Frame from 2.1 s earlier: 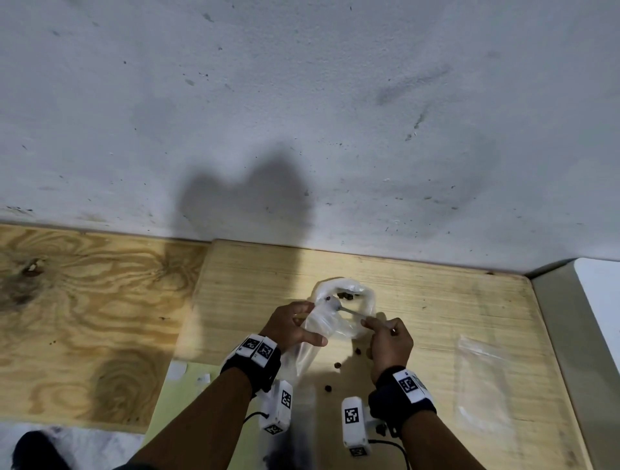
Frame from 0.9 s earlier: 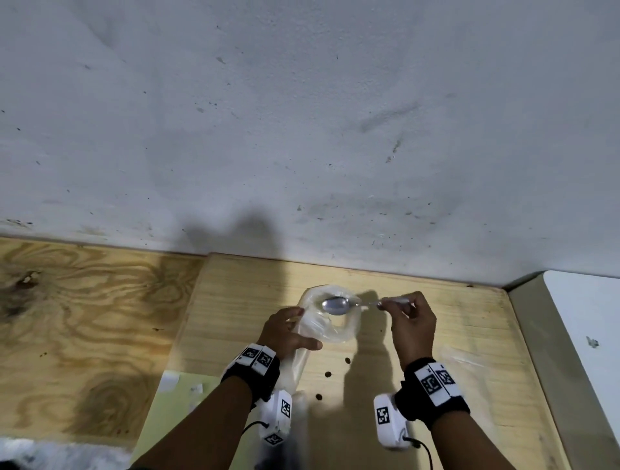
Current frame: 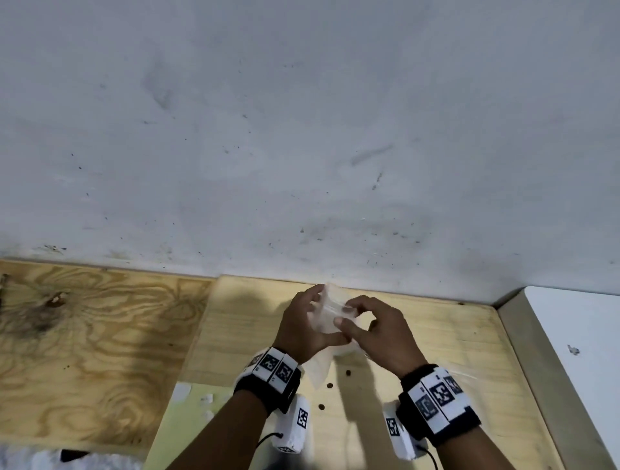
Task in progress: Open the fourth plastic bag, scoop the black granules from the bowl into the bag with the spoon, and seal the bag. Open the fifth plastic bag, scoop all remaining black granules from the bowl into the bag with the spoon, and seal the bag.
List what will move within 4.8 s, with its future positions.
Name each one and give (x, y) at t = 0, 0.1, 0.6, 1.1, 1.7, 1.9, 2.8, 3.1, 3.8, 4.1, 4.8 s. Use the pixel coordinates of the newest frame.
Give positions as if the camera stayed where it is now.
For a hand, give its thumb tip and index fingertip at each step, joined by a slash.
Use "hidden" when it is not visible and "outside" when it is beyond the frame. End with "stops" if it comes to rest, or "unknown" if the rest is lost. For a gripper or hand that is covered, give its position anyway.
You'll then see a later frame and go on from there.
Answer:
clear zip bag: (327, 339) (336, 332) (342, 332) (336, 335) (335, 337) (340, 345) (283, 453) (286, 450) outside stops
clear zip bag: (472, 390) (472, 390) (472, 390) (472, 390) (472, 390) (472, 390) (472, 390) (472, 390) (472, 390) (472, 390) (454, 392)
left hand: (348, 339)/(324, 290) (346, 319)/(323, 287) (334, 298)/(331, 305) (322, 299)/(330, 307) (317, 298)/(326, 306) (328, 321)/(323, 309) outside/(258, 439) (257, 464)/(256, 432) (450, 401)/(448, 400) (463, 400)/(458, 396) (435, 388)/(449, 381)
right hand: (339, 317)/(345, 311) (352, 305)/(359, 306) (355, 303)/(362, 292) (358, 306)/(369, 315) (360, 332)/(376, 331) (365, 351)/(364, 339) outside/(286, 457) outside/(293, 450) (481, 418)/(493, 407) (471, 415)/(479, 404) (470, 409)/(474, 398)

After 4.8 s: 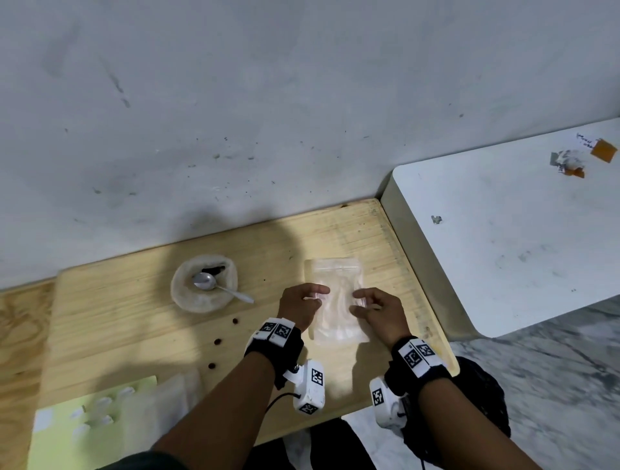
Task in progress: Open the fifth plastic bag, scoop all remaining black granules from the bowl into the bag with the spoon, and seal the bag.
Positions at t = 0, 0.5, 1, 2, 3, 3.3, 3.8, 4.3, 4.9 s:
metal spoon: (220, 287) (220, 287) (220, 287) (220, 287) (220, 287) (220, 287) (220, 287) (216, 275) (210, 264)
clear zip bag: (337, 299) (263, 310) (181, 320) (180, 298) (188, 305) (196, 306) (164, 327) (172, 318) (175, 332)
left hand: (317, 305)/(329, 292) (238, 309)/(253, 303) (172, 302)/(170, 324) (165, 306)/(152, 332) (204, 333)/(174, 267) (195, 328)/(185, 278) (169, 308)/(162, 284) (176, 301)/(181, 293) (180, 311)/(183, 299)
right hand: (351, 310)/(353, 299) (288, 288)/(287, 275) (179, 331)/(180, 314) (197, 290)/(195, 296) (191, 305)/(181, 300) (216, 297)/(192, 302) (237, 288)/(250, 272) (233, 277)/(236, 280) (223, 273)/(228, 281)

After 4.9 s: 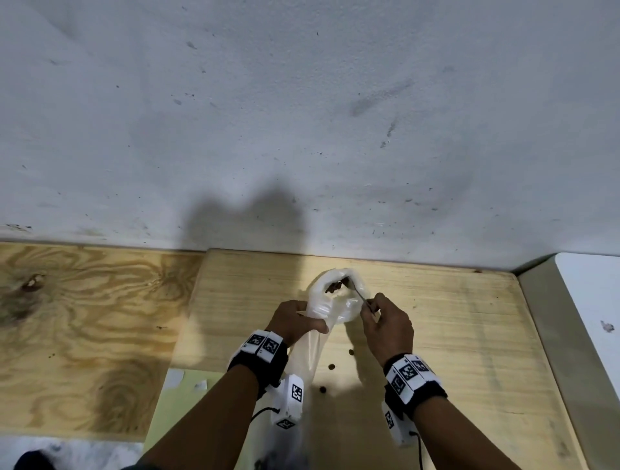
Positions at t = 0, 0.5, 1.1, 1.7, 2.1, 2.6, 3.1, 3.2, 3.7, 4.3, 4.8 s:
metal spoon: (358, 293) (346, 301) (367, 304) (368, 309) (359, 291) (361, 296) (353, 297) (352, 295) (357, 299) (359, 311) (363, 310)
left hand: (327, 330)/(323, 316) (330, 340)/(323, 329) (330, 341)/(312, 305) (328, 340)/(310, 304) (321, 339)/(318, 317) (327, 343)/(319, 311) (327, 344)/(324, 319) (326, 344)/(324, 322) (326, 339)/(318, 311) (330, 344)/(313, 307) (324, 347)/(308, 307)
right hand: (365, 306)/(372, 316) (361, 314)/(378, 329) (393, 314)/(410, 327) (384, 309)/(399, 319) (372, 310)/(384, 323) (380, 317)/(394, 328) (368, 320)/(390, 329) (367, 316)/(389, 325) (385, 318)/(401, 328) (375, 311)/(396, 319) (381, 317)/(393, 326)

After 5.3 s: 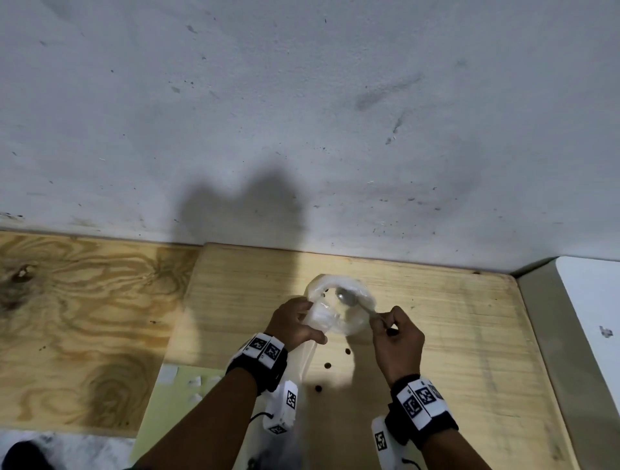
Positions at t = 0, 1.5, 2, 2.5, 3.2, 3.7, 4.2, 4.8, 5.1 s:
metal spoon: (362, 305) (346, 310) (344, 318) (356, 307) (369, 299) (369, 298) (353, 305) stops
clear zip bag: (306, 345) (303, 338) (310, 345) (311, 344) (318, 346) (325, 331) (317, 331) (318, 348) (315, 349)
translucent white plastic bowl: (340, 303) (341, 300) (345, 299) (339, 293) (346, 294) (355, 290) (341, 291) (347, 296) (344, 297)
left hand: (330, 342)/(316, 306) (321, 338)/(311, 308) (328, 342)/(320, 313) (328, 332)/(323, 321) (336, 341)/(333, 320) (342, 322)/(333, 313) (324, 325)/(322, 313) (333, 345)/(334, 328) (331, 347)/(332, 332)
right hand: (376, 319)/(388, 335) (362, 326)/(381, 339) (355, 340)/(374, 350) (370, 327)/(397, 337) (379, 312)/(387, 328) (377, 311)/(389, 330) (367, 321)/(385, 335) (358, 321)/(384, 335) (361, 323)/(389, 337)

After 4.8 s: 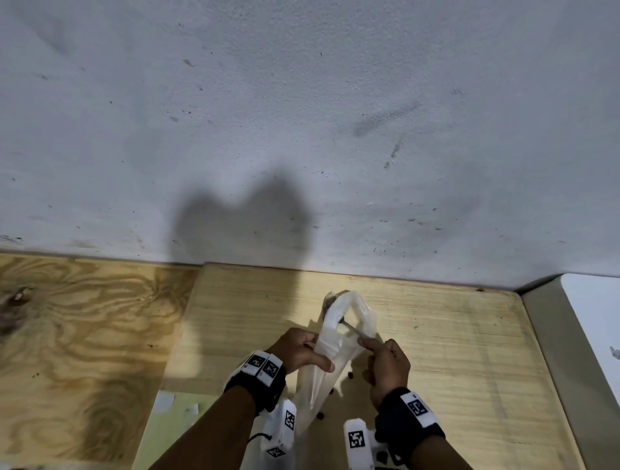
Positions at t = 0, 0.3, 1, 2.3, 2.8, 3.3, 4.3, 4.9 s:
clear zip bag: (319, 373) (316, 374) (314, 366) (314, 359) (317, 360) (316, 364) (316, 363) (314, 357)
translucent white plastic bowl: (348, 321) (346, 322) (338, 315) stops
left hand: (334, 371)/(336, 352) (333, 373)/(333, 355) (328, 361)/(325, 346) (322, 349)/(321, 335) (324, 354)/(323, 337) (327, 362)/(327, 350) (324, 361)/(326, 350) (321, 352)/(322, 338)
right hand: (360, 344)/(387, 359) (363, 345)/(393, 361) (373, 345)/(398, 363) (378, 336)/(391, 351) (362, 344)/(382, 357) (370, 345)/(369, 348) (364, 341)/(367, 345) (377, 340)/(402, 358)

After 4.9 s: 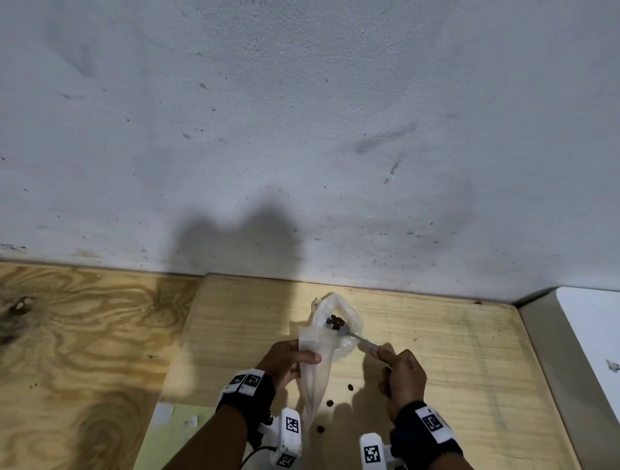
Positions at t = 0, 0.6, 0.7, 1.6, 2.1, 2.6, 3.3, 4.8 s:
metal spoon: (357, 337) (364, 330) (367, 328) (358, 324) (360, 325) (346, 319) (341, 343) (343, 339)
clear zip bag: (315, 368) (312, 362) (312, 362) (315, 357) (307, 345) (305, 360) stops
left hand: (321, 363)/(322, 350) (321, 352)/(318, 338) (323, 353)/(320, 339) (339, 346)/(329, 329) (315, 337)/(311, 326) (314, 353)/(313, 325) (313, 360)/(317, 329) (313, 361)/(315, 331)
right hand: (377, 352)/(402, 370) (387, 347)/(412, 365) (391, 344)/(416, 362) (372, 336)/(394, 348) (377, 333)/(394, 344) (360, 329)/(376, 345) (355, 361)/(375, 370) (359, 354)/(383, 363)

